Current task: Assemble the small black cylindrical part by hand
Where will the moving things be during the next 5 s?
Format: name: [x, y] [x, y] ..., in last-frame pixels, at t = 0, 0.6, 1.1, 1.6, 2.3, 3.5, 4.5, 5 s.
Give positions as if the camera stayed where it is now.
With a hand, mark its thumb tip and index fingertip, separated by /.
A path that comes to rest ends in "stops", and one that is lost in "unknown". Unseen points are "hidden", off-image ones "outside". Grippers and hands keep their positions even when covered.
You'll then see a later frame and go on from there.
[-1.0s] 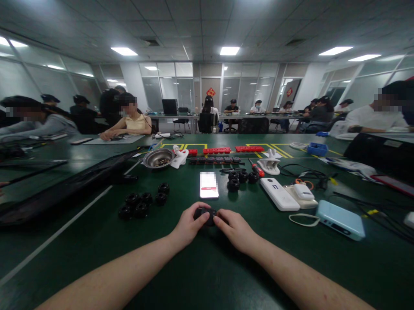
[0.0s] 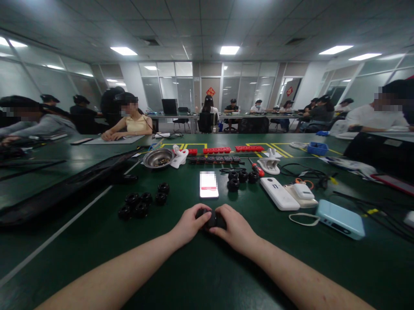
right hand: [211, 229]/[214, 218] [213, 220]/[216, 219] [214, 219]/[217, 219] [214, 215]/[216, 222] [214, 217]/[217, 224] [213, 221]/[214, 214] [213, 220]/[218, 226] [212, 223]/[216, 220]

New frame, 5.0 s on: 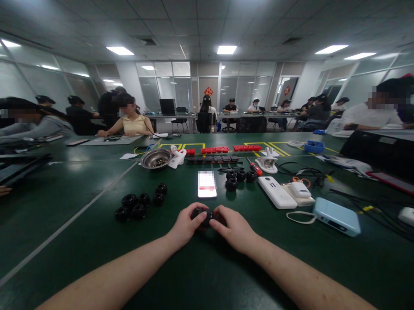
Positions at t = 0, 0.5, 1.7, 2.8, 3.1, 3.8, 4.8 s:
left hand: [208, 212]/[208, 211] [207, 211]/[209, 211] [210, 221]/[209, 211] [208, 210]/[208, 208] [206, 210]/[206, 207] [211, 218]/[210, 207] [207, 211]/[207, 210]
right hand: [209, 223]/[214, 219] [208, 231]/[213, 216] [212, 210]/[217, 225] [210, 226]/[206, 212] [211, 214]/[213, 217] [211, 212]/[217, 225] [209, 226]/[212, 216]

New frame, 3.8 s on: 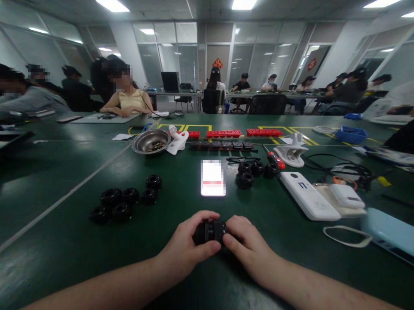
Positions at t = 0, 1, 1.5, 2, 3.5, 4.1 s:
left hand: [219, 241]/[217, 217] [213, 227]/[212, 221] [217, 236]/[217, 217] [219, 244]/[218, 223] [217, 235]/[216, 215] [216, 240]/[215, 217]
right hand: [220, 233]/[227, 246] [215, 248]/[219, 229] [216, 241]/[224, 238] [224, 232]/[225, 246] [218, 234]/[224, 245] [220, 236]/[222, 246]

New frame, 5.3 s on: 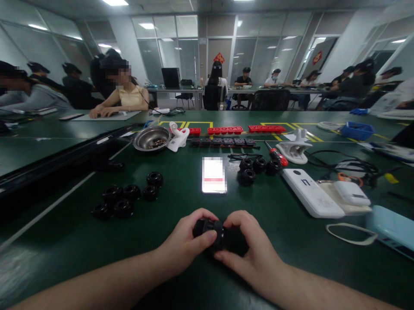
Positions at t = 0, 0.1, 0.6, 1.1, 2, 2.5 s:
left hand: [217, 233]/[217, 223] [217, 236]/[218, 224] [219, 239]/[217, 212] [217, 235]/[214, 219] [219, 244]/[214, 199] [227, 254]/[224, 216]
right hand: [217, 251]/[225, 231] [217, 249]/[225, 231] [222, 235]/[228, 245] [218, 236]/[228, 245] [223, 237]/[224, 228] [227, 244]/[223, 238]

